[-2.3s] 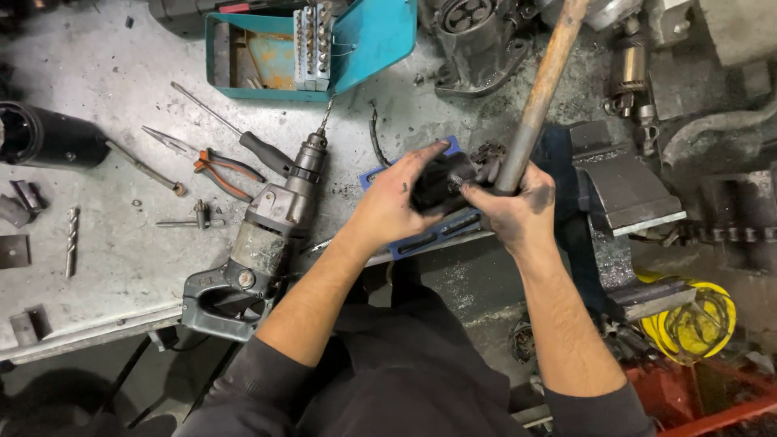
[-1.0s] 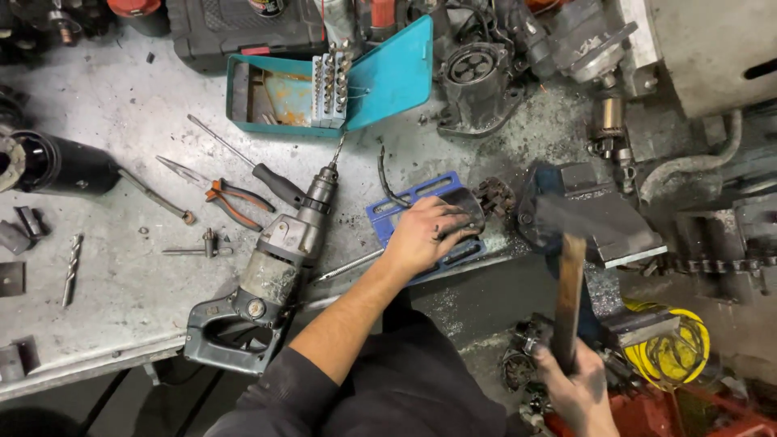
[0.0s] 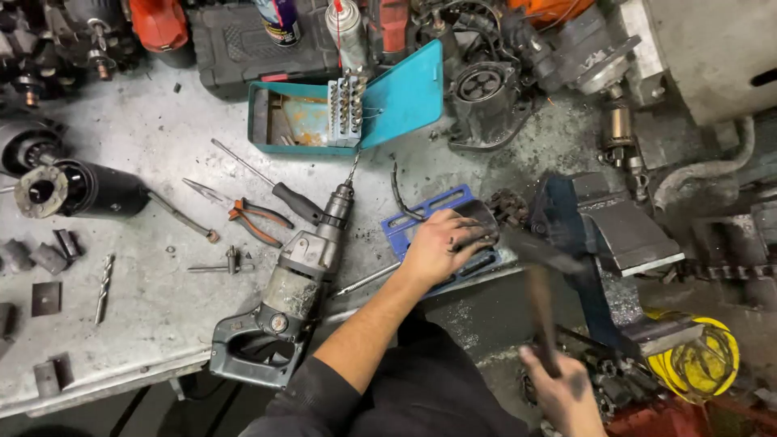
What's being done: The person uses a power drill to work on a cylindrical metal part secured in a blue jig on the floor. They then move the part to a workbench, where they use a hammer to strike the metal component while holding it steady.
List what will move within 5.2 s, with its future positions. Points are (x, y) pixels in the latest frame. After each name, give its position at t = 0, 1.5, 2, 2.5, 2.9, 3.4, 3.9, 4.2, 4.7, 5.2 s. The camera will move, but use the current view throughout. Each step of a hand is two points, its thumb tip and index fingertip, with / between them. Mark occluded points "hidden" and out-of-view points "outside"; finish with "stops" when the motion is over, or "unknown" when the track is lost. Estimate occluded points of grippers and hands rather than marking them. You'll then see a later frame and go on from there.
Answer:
wooden-handled hammer: (540, 297) (539, 285) (532, 283) (530, 293) (514, 295) (505, 287) (534, 302) (538, 296) (526, 289) (517, 288)
left hand: (480, 248)/(486, 232) (474, 228)/(473, 216) (468, 229)/(468, 218) (460, 242)/(467, 226) (457, 245)/(471, 227) (454, 247)/(467, 231) (454, 244)/(473, 228) (456, 242)/(474, 228) stops
right hand: (526, 354)/(533, 364) (530, 349)/(544, 373) (526, 346)/(541, 370) (526, 343)/(547, 374) (520, 348)/(532, 368) (517, 352)/(532, 379) (523, 352)/(537, 380) (524, 353)/(540, 382) (533, 358)/(547, 384) (521, 355)/(540, 386)

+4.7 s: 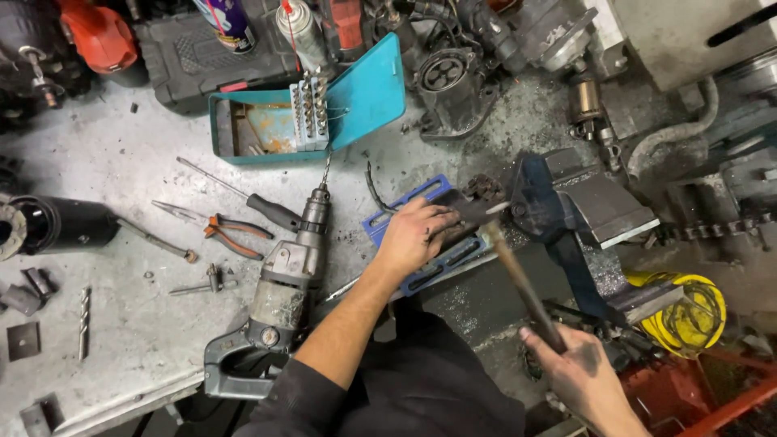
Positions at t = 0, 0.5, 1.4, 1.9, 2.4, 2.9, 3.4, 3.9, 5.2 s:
wooden-handled hammer: (514, 267) (504, 267) (525, 272) (529, 262) (504, 272) (535, 272) (509, 270) (542, 282) (541, 258)
left hand: (441, 234)/(454, 217) (444, 231)/(459, 215) (443, 231)/(458, 213) (444, 232)/(459, 217) (452, 232)/(457, 217) (446, 230)/(459, 214) (452, 231)/(459, 215) (446, 231)/(460, 213) (428, 220)/(423, 200)
right hand: (527, 336)/(542, 359) (515, 334)/(536, 361) (518, 335)/(529, 359) (529, 336)/(543, 357) (514, 337)/(531, 362) (528, 332)/(542, 356) (520, 337)/(532, 361) (528, 332)/(542, 357) (526, 319)/(533, 333)

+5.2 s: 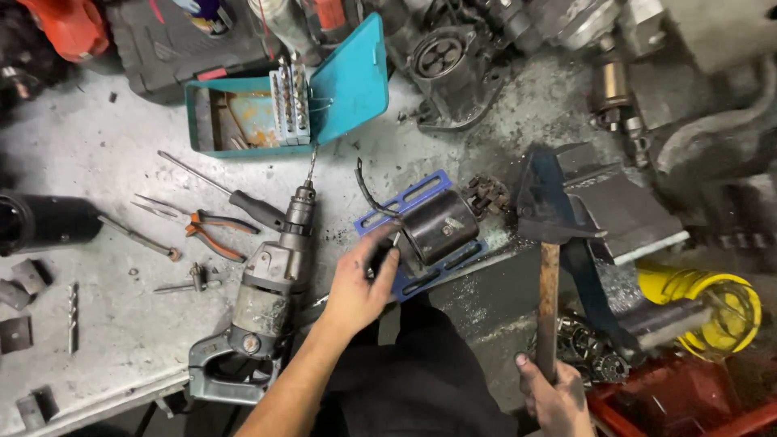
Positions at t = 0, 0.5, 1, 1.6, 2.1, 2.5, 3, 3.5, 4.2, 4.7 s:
wooden-handled hammer: (549, 289) (484, 273) (482, 274) (467, 274) (458, 270) (461, 270) (445, 177) (446, 169) (502, 298) (501, 314)
small metal punch: (396, 239) (385, 236) (377, 234) (380, 234) (385, 238) hidden hidden hidden hidden hidden
left hand: (393, 251)/(390, 225) (402, 258)/(411, 225) (376, 238)/(376, 227) (381, 237)/(380, 223) (381, 245)/(385, 224) (378, 242)/(387, 219) (388, 255)/(401, 236) (410, 281)/(410, 250) (414, 275)/(417, 259) (417, 274)/(421, 258)
right hand: (522, 360)/(529, 378) (470, 327)/(477, 333) (460, 327)/(469, 329) (454, 327)/(462, 328) (450, 320)/(454, 319) (450, 323)/(457, 327) (419, 266)/(437, 270) (413, 264)/(431, 278) (486, 387)/(517, 403) (481, 387)/(505, 400)

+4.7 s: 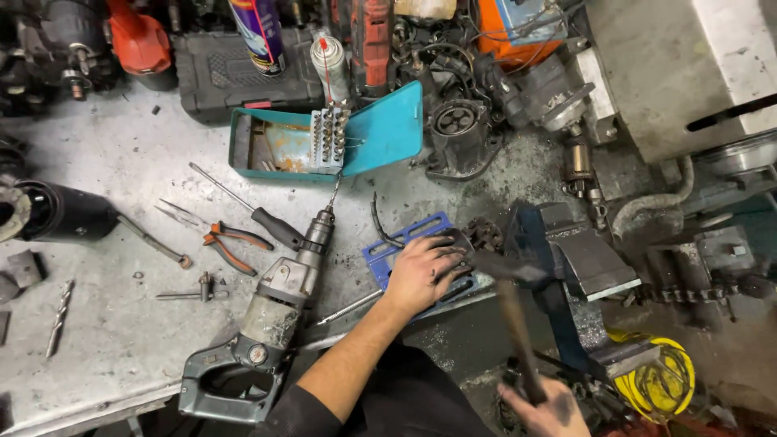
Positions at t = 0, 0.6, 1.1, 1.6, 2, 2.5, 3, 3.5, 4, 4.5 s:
wooden-handled hammer: (515, 318) (511, 321) (525, 322) (498, 312) (542, 309) (515, 312) (514, 311) (525, 324) (515, 318) (514, 307)
left hand: (458, 272)/(463, 257) (460, 273)/(462, 259) (462, 271)/(465, 256) (460, 273)/(461, 257) (462, 269)/(463, 255) (460, 273)/(463, 257) (461, 272)/(464, 258) (462, 269)/(464, 257) (447, 257)/(445, 248) (424, 246)/(426, 239)
right hand: (504, 387)/(525, 399) (504, 388)/(526, 400) (503, 388)/(519, 402) (503, 387)/(520, 398) (515, 385)/(531, 393) (515, 388)/(528, 399) (508, 387)/(523, 399) (511, 393)/(523, 403) (507, 385)/(529, 404) (509, 376)/(521, 381)

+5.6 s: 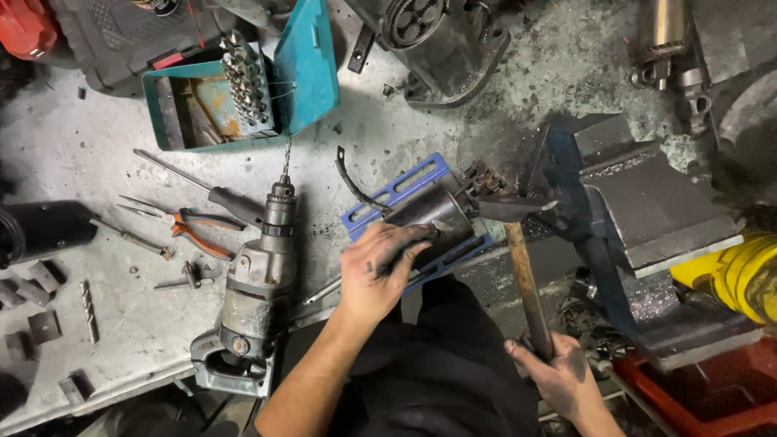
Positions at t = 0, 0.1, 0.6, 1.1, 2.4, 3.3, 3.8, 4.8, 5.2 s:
wooden-handled hammer: (523, 269) (523, 269) (520, 267) (517, 267) (533, 322) (523, 320) (533, 338) (536, 326) (567, 345)
left hand: (422, 245)/(419, 231) (426, 244)/(425, 229) (427, 238)/(429, 223) (426, 239)/(431, 223) (426, 277)/(432, 265) (431, 277)/(435, 262) (428, 276)/(436, 265) (428, 271)/(436, 259) (432, 269)/(440, 255)
right hand: (510, 346)/(535, 364) (511, 344)/(538, 362) (509, 341)/(537, 362) (508, 345)/(529, 362) (523, 402)/outside (514, 402)/outside (515, 393)/(533, 417) (517, 392)/(533, 428) (517, 393)/(524, 420)

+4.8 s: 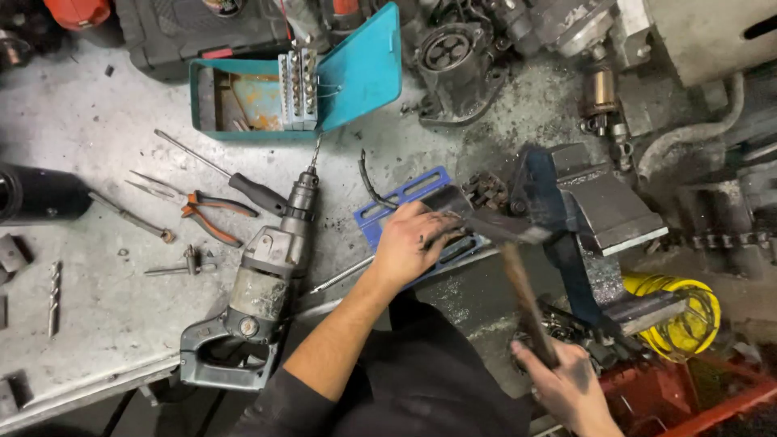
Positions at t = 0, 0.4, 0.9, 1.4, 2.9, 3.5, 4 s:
wooden-handled hammer: (521, 285) (549, 290) (525, 278) (508, 280) (683, 177) (559, 131) (545, 128)
left hand: (446, 236)/(456, 220) (449, 235)/(458, 217) (448, 237)/(458, 221) (452, 234)/(458, 220) (384, 174)/(372, 164) (298, 232)/(281, 220) (353, 250)/(319, 221)
right hand: (517, 344)/(535, 372) (519, 342)/(529, 365) (521, 342)/(538, 368) (518, 341)/(527, 356) (677, 269)/(667, 279) (609, 172)/(617, 191) (596, 168)/(618, 157)

